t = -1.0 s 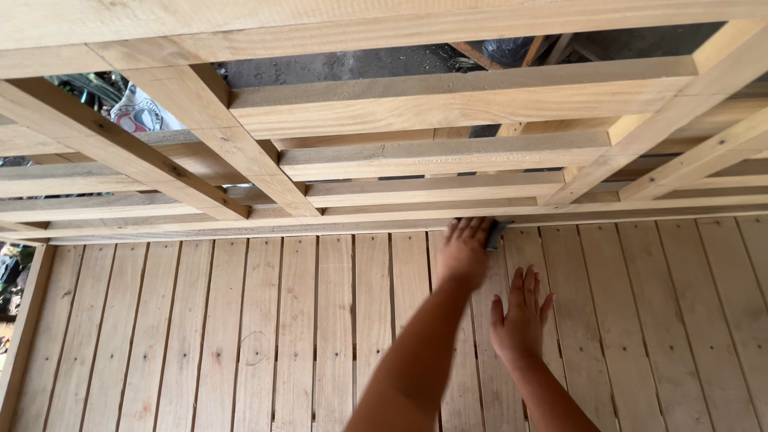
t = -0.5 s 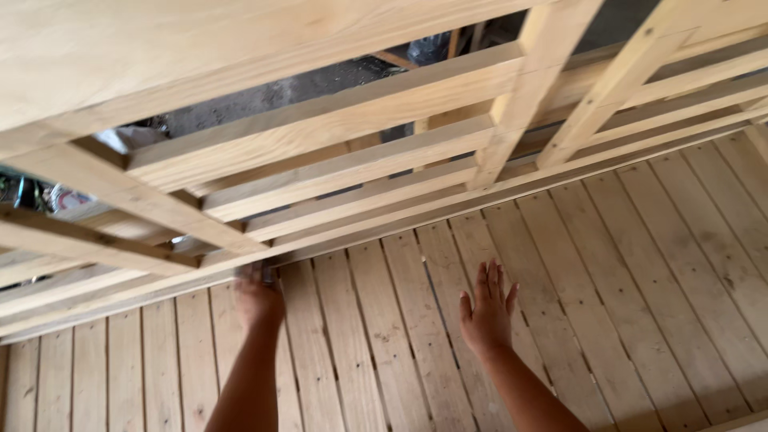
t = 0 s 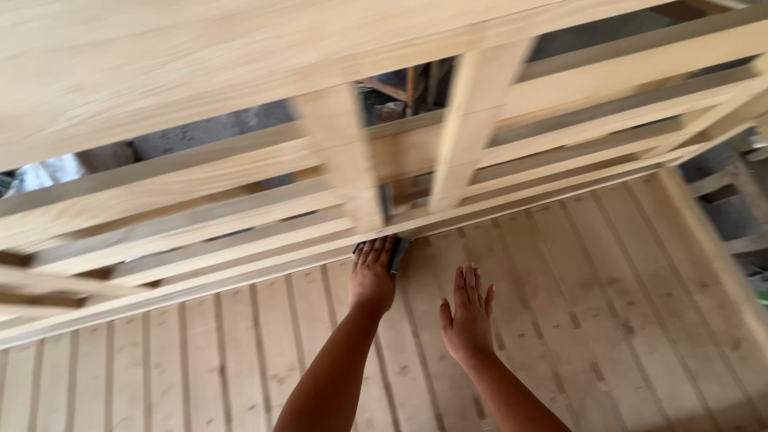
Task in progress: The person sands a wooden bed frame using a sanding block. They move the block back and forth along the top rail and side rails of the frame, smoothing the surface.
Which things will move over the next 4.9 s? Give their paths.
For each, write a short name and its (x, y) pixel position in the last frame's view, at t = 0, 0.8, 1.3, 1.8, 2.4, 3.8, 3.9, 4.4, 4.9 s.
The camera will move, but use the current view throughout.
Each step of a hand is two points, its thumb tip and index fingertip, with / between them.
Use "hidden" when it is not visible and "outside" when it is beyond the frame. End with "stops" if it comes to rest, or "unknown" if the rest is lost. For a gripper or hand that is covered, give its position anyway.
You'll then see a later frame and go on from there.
dark sanding block: (394, 252) (477, 227) (568, 207) (546, 218) (619, 196) (492, 232) (523, 218) (624, 189) (453, 236)
left hand: (392, 267)/(390, 232) (478, 249)/(481, 214) (562, 220)/(561, 189) (534, 223)/(547, 189) (606, 203)/(617, 174) (483, 244)/(492, 207) (514, 233)/(520, 197) (614, 196)/(622, 168) (461, 239)/(462, 215)
right hand: (444, 300)/(462, 268) (545, 272)/(568, 246) (590, 264)/(605, 240) (591, 269)/(604, 241) (586, 269)/(604, 242) (564, 292)/(583, 262) (587, 287)/(606, 258) (632, 281)/(652, 249) (563, 267)/(572, 236)

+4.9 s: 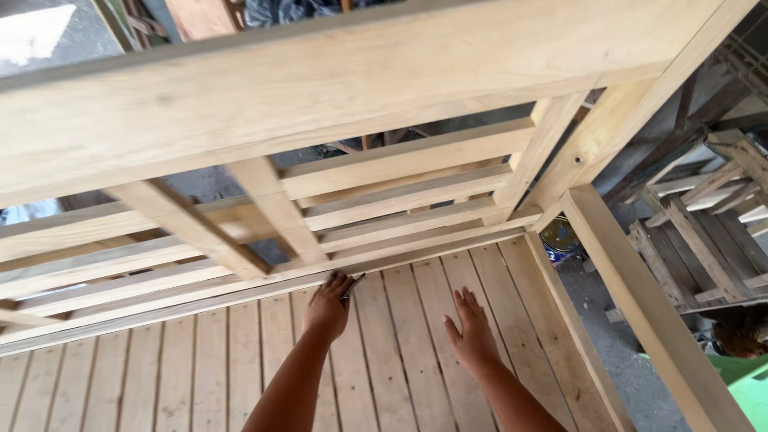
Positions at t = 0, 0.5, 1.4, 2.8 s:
dark sanding block: (344, 286) (353, 315) (233, 198) (277, 265)
left hand: (350, 289)/(355, 267) (344, 303)/(349, 307) (159, 242)/(119, 204) (216, 273)/(189, 237)
right hand: (445, 317)/(456, 290) (369, 311)/(358, 305) (233, 211)/(230, 169) (273, 276)/(280, 244)

